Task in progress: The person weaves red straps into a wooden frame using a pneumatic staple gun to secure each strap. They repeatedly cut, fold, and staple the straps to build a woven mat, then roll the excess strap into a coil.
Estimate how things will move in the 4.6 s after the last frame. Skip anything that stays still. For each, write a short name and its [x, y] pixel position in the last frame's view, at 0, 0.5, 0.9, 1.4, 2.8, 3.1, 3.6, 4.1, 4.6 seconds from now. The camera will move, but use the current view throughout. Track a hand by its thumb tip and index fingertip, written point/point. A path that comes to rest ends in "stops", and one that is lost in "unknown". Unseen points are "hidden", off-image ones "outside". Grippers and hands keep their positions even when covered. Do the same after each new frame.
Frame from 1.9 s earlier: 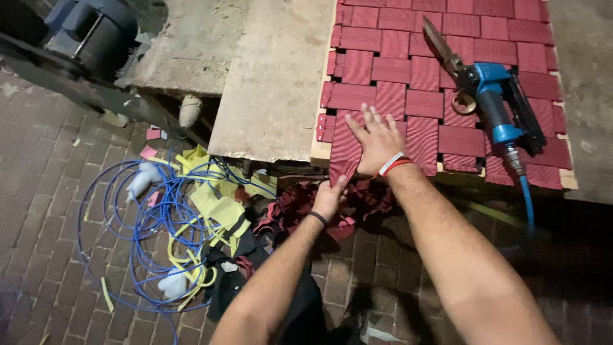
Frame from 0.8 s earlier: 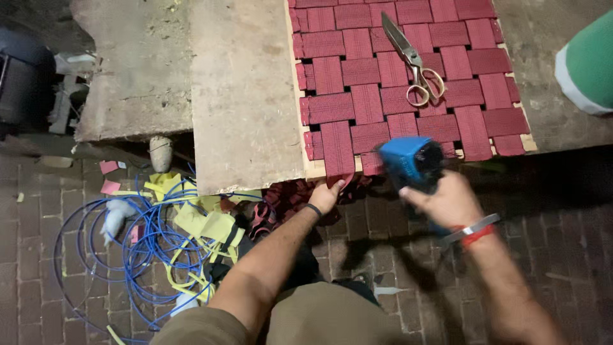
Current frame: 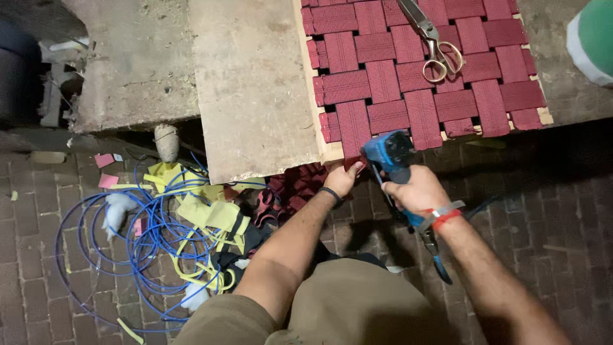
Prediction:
blue pneumatic staple gun: [395, 171] [384, 170] [380, 169] [454, 167] [501, 40] stops
brass-handled scissors: [431, 36] [431, 36] [431, 36] [431, 36] [437, 2] [421, 18] [429, 78] [406, 122] [370, 129]
long red webbing strap: [354, 163] [351, 162] [349, 162] [354, 165] [323, 153] [330, 158] [327, 164] [319, 159] [325, 162]
left hand: [361, 161]/[359, 164] [360, 159]/[360, 155] [360, 162]/[361, 160] [359, 158]/[363, 165] [321, 144]/[321, 146] [329, 148]/[330, 150] [322, 151]/[321, 154] [315, 151]/[309, 155] [316, 150]/[314, 151]
right hand: [386, 186]/[389, 185] [376, 186]/[376, 183] [371, 188]/[381, 192] [437, 184]/[448, 165] [407, 33]/[404, 40] [395, 47]/[410, 46] [418, 103]/[418, 113] [427, 132]/[427, 130] [393, 140]/[406, 128]

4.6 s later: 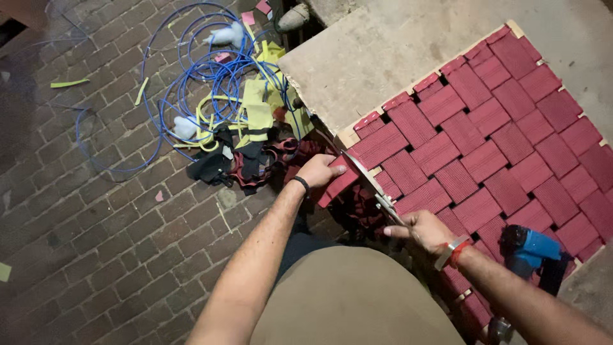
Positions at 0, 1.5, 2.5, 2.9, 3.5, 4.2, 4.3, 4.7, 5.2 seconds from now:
brass-handled scissors: [381, 196] [383, 51] [419, 79] [408, 69] stops
long red webbing strap: [338, 182] outside [355, 93] [358, 80] [314, 153] [320, 192] [330, 200] [317, 232] [330, 241]
left hand: [345, 169]/[344, 169] outside [378, 74]/[385, 37] [346, 91]/[350, 68] [280, 155]/[290, 151] [280, 197]/[290, 195] [285, 183]/[291, 183] [317, 231]/[333, 223] [329, 242]/[345, 209]
right hand: [386, 231]/[405, 239] [380, 86]/[394, 91] [386, 102]/[392, 99] [410, 195]/[407, 192] [333, 188]/[357, 164] [302, 194]/[310, 184] [316, 208]/[327, 200] [337, 241]/[333, 218] [344, 249]/[339, 240]

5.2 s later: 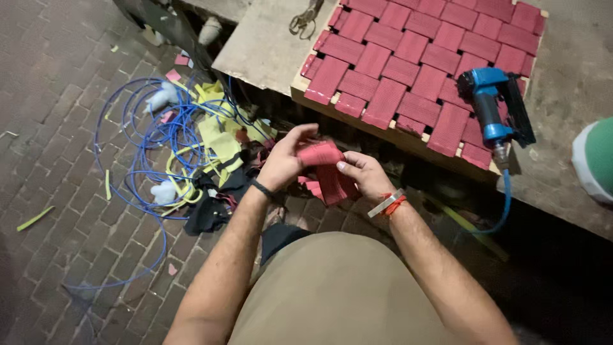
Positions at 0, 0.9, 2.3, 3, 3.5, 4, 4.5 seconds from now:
long red webbing strap: [323, 161] [296, 153] [311, 159] [319, 161] [326, 148] [313, 151] [311, 147]
left hand: [321, 157]/[319, 126] [297, 159]/[297, 139] [298, 165]/[306, 154] [317, 158]/[322, 152] [317, 147]/[320, 134] [306, 149]/[315, 142] [293, 165]/[299, 116]
right hand: [339, 163]/[331, 160] [306, 157]/[302, 148] [319, 147]/[314, 141] [337, 172]/[327, 154] [320, 154]/[325, 131] [320, 172]/[317, 149] [317, 150]/[320, 128]

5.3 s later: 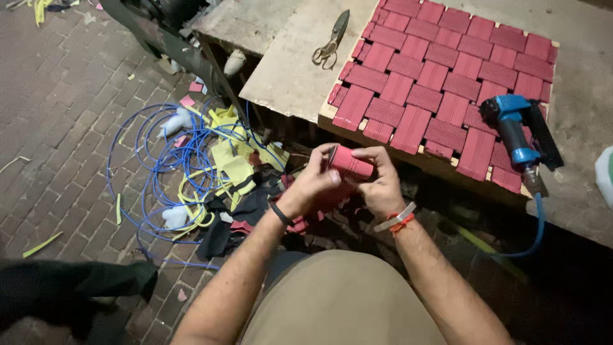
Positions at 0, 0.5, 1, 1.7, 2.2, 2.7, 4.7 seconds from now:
long red webbing strap: [351, 164] [352, 164] [349, 169] [351, 165] [352, 175] [350, 173] [557, 161]
left hand: [336, 177]/[336, 150] [337, 178]/[344, 149] [348, 172]/[343, 150] [347, 181]/[346, 156] [339, 180]/[352, 159] [351, 177]/[347, 156] [260, 176]/[256, 166]
right hand: [346, 177]/[354, 156] [364, 161]/[348, 152] [357, 180]/[361, 163] [348, 177]/[360, 159] [370, 179]/[344, 163] [344, 204]/[359, 159] [539, 146]/[572, 125]

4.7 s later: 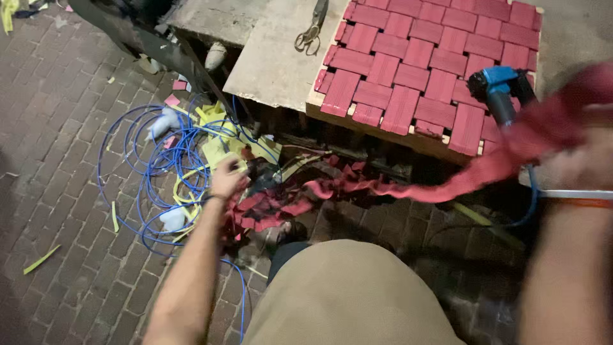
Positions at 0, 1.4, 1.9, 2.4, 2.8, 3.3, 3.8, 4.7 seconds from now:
long red webbing strap: [546, 125] [331, 132] [316, 134] [269, 127] [233, 138] [204, 139] [212, 138] [247, 126]
left hand: [251, 169]/[246, 159] [332, 144]/[323, 112] [301, 140]/[308, 127] [258, 151]/[256, 118] [234, 156]/[225, 120] [198, 139]/[207, 118] [211, 131]/[219, 118] [241, 147]/[240, 101]
right hand: [528, 112]/[559, 87] [345, 147]/[344, 113] [313, 159]/[319, 121] [272, 126]/[274, 114] [241, 134]/[240, 118] [208, 155]/[210, 121] [216, 165]/[198, 125] [251, 140]/[258, 111]

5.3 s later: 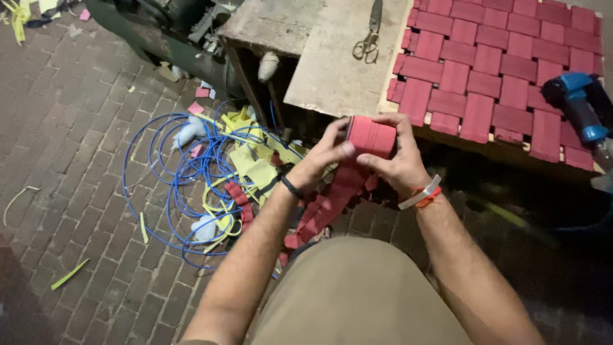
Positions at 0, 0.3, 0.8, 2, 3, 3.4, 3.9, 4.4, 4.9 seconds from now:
long red webbing strap: [371, 137] [381, 143] [403, 143] [445, 129] [426, 135] [444, 127] [588, 69] [556, 113] [422, 153]
left hand: [355, 150]/[355, 124] [375, 160]/[369, 120] [406, 155]/[400, 116] [431, 156]/[441, 101] [430, 135]/[420, 104] [436, 167]/[436, 103] [373, 199]/[360, 185] [303, 207]/[297, 202] [427, 148]/[423, 122]
right hand: [359, 157]/[372, 123] [387, 147]/[385, 123] [415, 137]/[409, 117] [448, 126]/[438, 100] [441, 164]/[445, 118] [448, 139]/[435, 106] [581, 78]/[612, 56] unknown

